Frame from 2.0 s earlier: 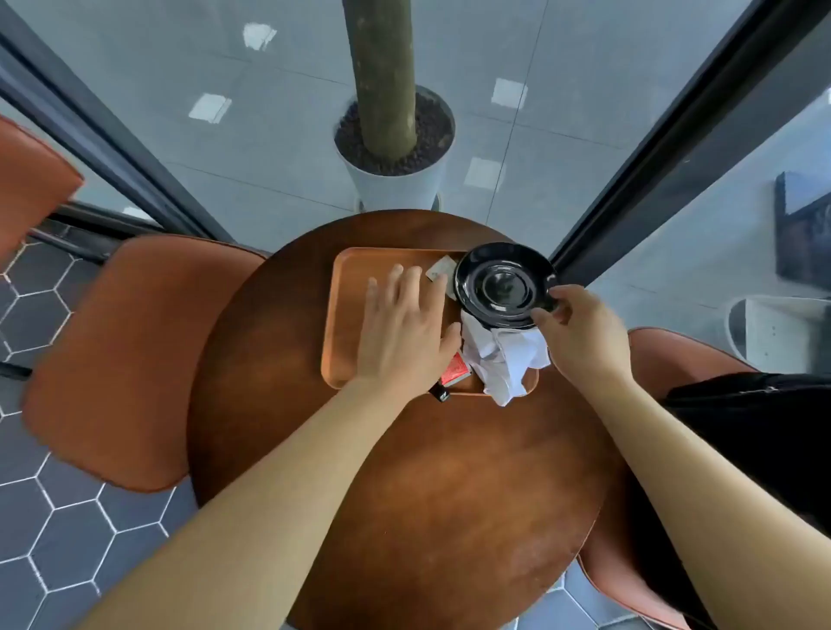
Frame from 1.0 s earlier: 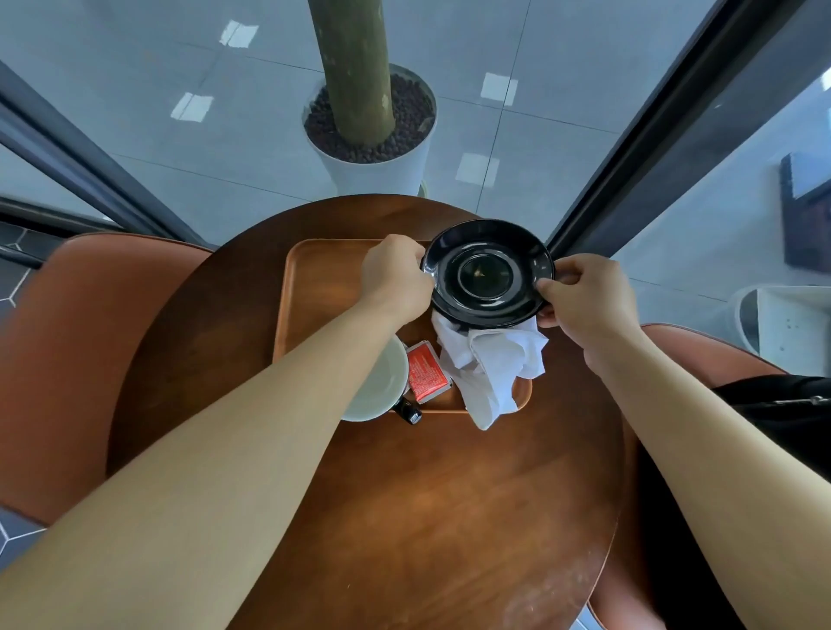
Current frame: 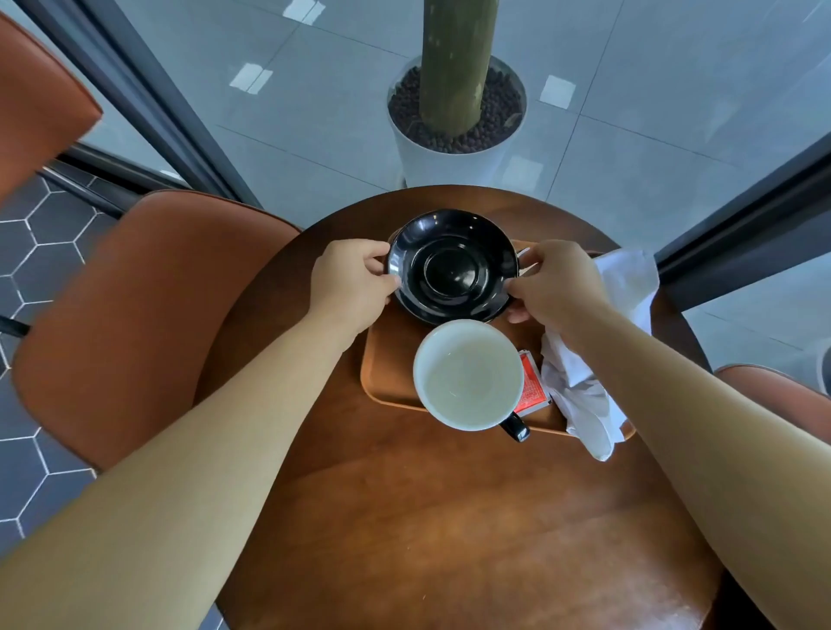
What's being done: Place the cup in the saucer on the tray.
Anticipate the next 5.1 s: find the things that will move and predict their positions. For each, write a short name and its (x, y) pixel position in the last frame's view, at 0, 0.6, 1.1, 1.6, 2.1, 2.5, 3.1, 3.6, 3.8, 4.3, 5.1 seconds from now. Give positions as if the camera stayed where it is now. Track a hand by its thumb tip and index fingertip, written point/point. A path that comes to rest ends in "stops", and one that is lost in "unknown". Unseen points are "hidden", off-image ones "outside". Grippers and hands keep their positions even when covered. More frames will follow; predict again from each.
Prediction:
black saucer: (453, 268) (448, 274) (447, 276) (438, 277) (436, 276) (437, 276) (428, 282) stops
black cup with white interior: (467, 374) (467, 374) (467, 374) (467, 374) (467, 374) (467, 374) (467, 374) (467, 374) (467, 374) (463, 369) (488, 325)
left hand: (396, 276)/(386, 239) (384, 279)/(384, 252) (339, 330)/(328, 292) (344, 334)/(331, 290) (344, 326)/(330, 290) (354, 329)/(330, 290) stops
right hand: (511, 286)/(511, 277) (510, 284)/(509, 273) (514, 275)/(506, 259) (493, 263)/(503, 258) (501, 278)/(498, 277) (499, 274)/(501, 271) (552, 336)/(544, 326) (516, 441)/(513, 417) (522, 436)/(520, 429) (525, 425)/(520, 430) (530, 383)/(529, 369)

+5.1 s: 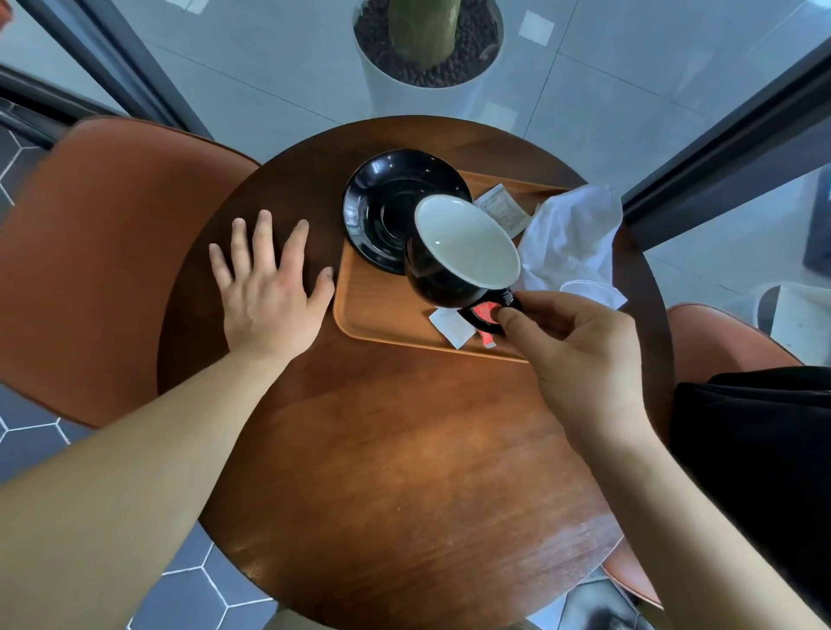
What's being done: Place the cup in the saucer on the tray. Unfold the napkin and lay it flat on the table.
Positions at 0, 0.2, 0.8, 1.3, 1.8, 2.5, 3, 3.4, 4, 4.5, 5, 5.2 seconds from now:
black cup with white interior: (461, 255) (455, 226) (422, 191) (418, 198) (412, 193) (413, 197) stops
white cloth napkin: (573, 249) (573, 249) (573, 249) (573, 249) (573, 249) (573, 249) (573, 249) (573, 249) (573, 249) (588, 282) (609, 287) (703, 277)
left hand: (322, 269)/(295, 225) (324, 270)/(297, 226) (323, 270)/(297, 227) (325, 269)/(297, 227) (325, 269)/(297, 227) (325, 269)/(297, 227) (325, 269)/(297, 227) (325, 270)/(298, 228) (352, 311)/(347, 286) (539, 262)/(514, 243) (539, 266)/(547, 243) (578, 251)/(596, 219)
right hand: (500, 309)/(499, 294) (488, 276)/(489, 271) (462, 241)/(462, 249) (447, 250)/(458, 238) (420, 251)/(427, 257) (408, 254)/(412, 263) (407, 254)/(411, 263) (409, 265)/(413, 267) (551, 307)/(547, 300) (622, 284)/(628, 288) (654, 291)/(658, 286) (763, 278)/(781, 267)

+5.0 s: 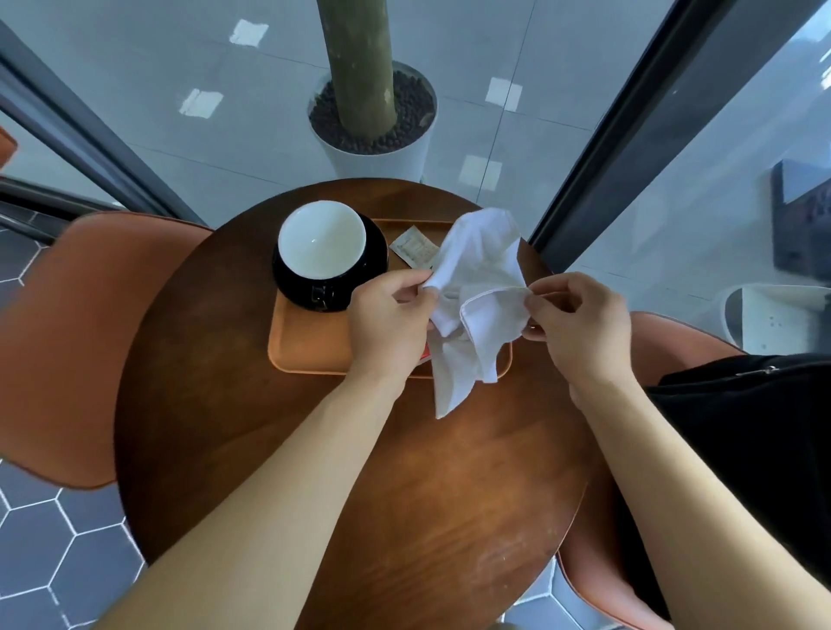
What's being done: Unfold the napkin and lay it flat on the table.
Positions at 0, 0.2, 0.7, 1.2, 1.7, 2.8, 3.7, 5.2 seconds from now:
white cloth napkin: (475, 299) (492, 277) (379, 482) (357, 542) (378, 517) (395, 509) (390, 498) (379, 528)
left hand: (427, 289)/(433, 269) (424, 270)/(429, 242) (255, 397)/(246, 373) (260, 519)/(274, 526) (301, 481)/(288, 474) (273, 447)/(282, 442) (147, 490)/(131, 464) (248, 444)/(245, 475)
right hand: (532, 299)/(529, 293) (573, 273)/(576, 262) (601, 384)/(605, 369) (501, 493)/(483, 487) (506, 439)/(515, 428) (551, 427)/(571, 398) (584, 409)/(588, 398) (446, 363)/(445, 358)

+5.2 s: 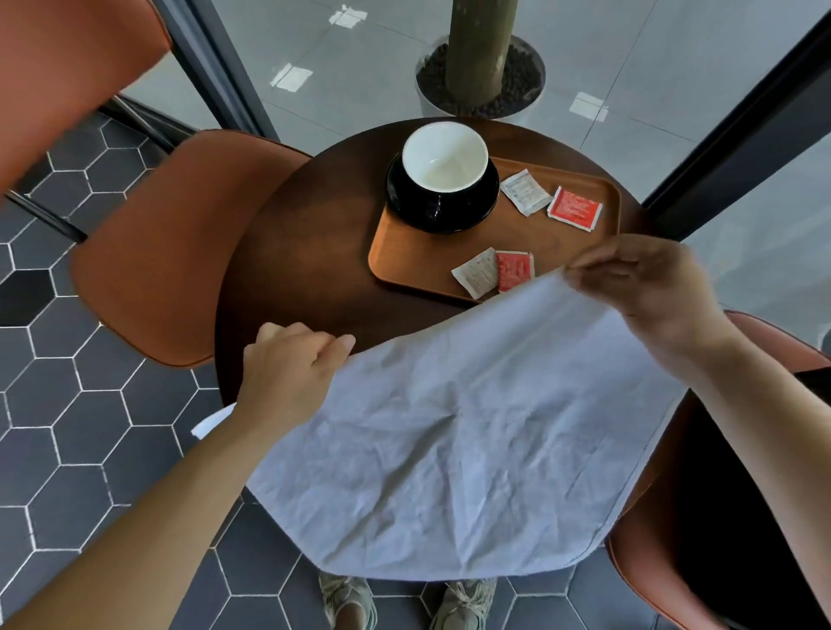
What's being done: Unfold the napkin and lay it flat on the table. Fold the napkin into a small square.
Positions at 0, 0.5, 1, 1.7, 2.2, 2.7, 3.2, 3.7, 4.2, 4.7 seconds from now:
white cloth napkin: (465, 429) (482, 423) (478, 427) (468, 418) (470, 416) (455, 426) (456, 436) (458, 424) (456, 420) (456, 452)
left hand: (344, 332)/(331, 365) (351, 343)/(321, 357) (302, 383)/(289, 392) (278, 313)/(268, 297) (384, 427)/(363, 376) (347, 421)/(331, 373) (326, 532)/(305, 497) (322, 541)/(331, 532) (297, 577)/(300, 571) (276, 600)/(267, 567)
right hand: (565, 280)/(570, 270) (563, 272)/(567, 279) (487, 286)/(484, 284) (602, 284)/(604, 280) (558, 413)/(568, 372) (550, 447)/(572, 407) (622, 506)/(622, 498) (588, 552)/(598, 493) (606, 531)/(604, 508) (686, 573)/(707, 552)

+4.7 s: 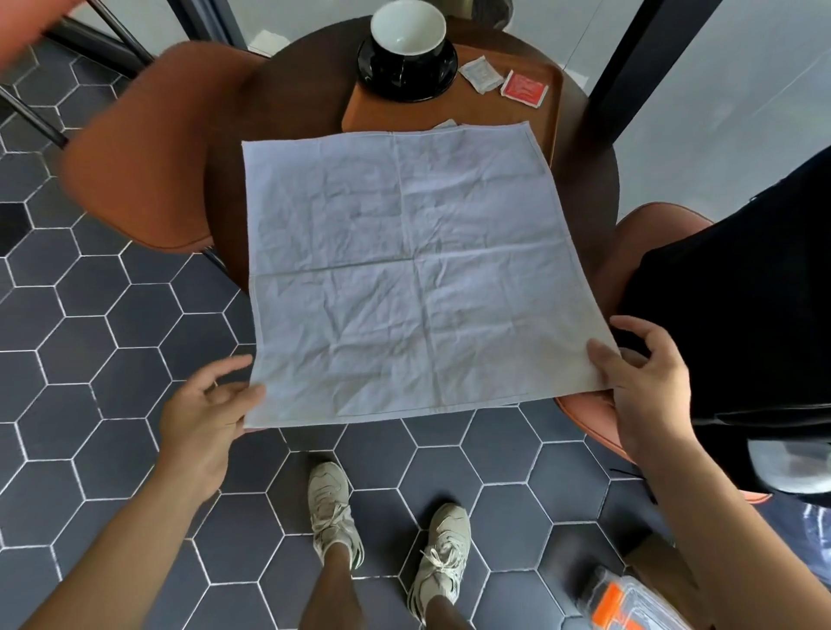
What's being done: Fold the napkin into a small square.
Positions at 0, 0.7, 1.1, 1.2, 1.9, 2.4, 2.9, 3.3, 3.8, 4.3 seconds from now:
white cloth napkin: (415, 262) (414, 262) (415, 263) (414, 262) (398, 246) (381, 219) (393, 182) (389, 177) stops
left hand: (265, 389)/(256, 359) (260, 386)/(257, 360) (247, 347)/(254, 336) (245, 328)/(248, 320) (220, 287)/(226, 282) (217, 226)/(220, 218) (223, 149)/(226, 154) (233, 134)/(239, 133) (276, 160)/(264, 141) (335, 230)/(316, 186)
right hand: (595, 342)/(612, 326) (604, 342)/(599, 324) (603, 311)/(593, 299) (598, 297)/(595, 289) (594, 249)/(588, 252) (568, 199)/(561, 201) (559, 150)/(550, 154) (547, 134)/(540, 141) (534, 147)/(545, 135) (410, 247)/(428, 204)

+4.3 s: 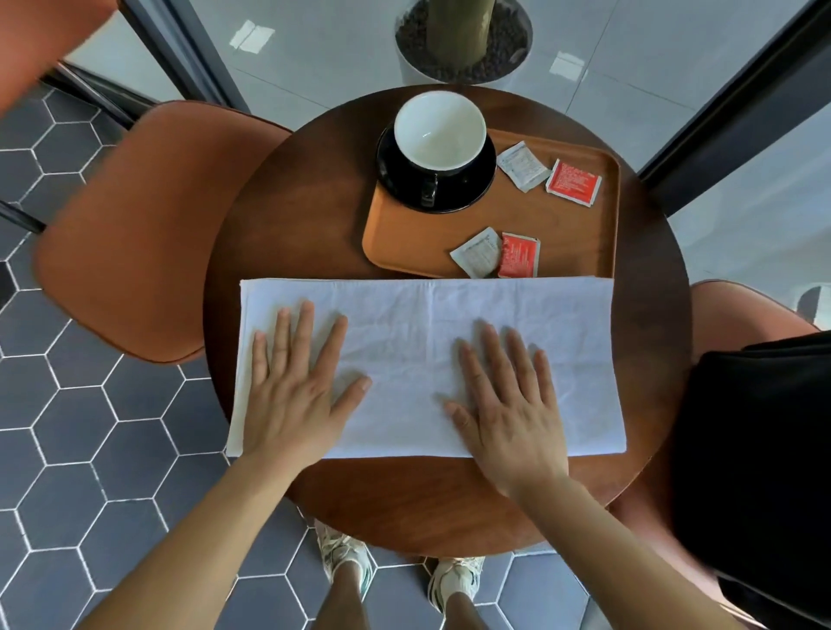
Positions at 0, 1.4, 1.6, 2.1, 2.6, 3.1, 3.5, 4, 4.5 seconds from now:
white cloth napkin: (427, 368) (428, 402) (427, 401) (413, 395) (408, 393) (410, 395) (410, 395) (410, 395) (416, 391)
left hand: (362, 378)/(335, 318) (267, 307)/(257, 301) (267, 310)/(264, 311) (247, 304)/(234, 294) (235, 308)/(216, 283) (344, 350)/(318, 299) (365, 373)/(344, 318) (314, 419)/(292, 363) (267, 423)/(230, 408)
right hand: (452, 400)/(470, 342) (601, 329)/(600, 317) (596, 329)/(595, 320) (588, 311)/(587, 306) (581, 321)/(591, 297) (504, 386)/(533, 323) (456, 395)/(484, 335) (496, 431)/(522, 367) (495, 429)/(522, 365)

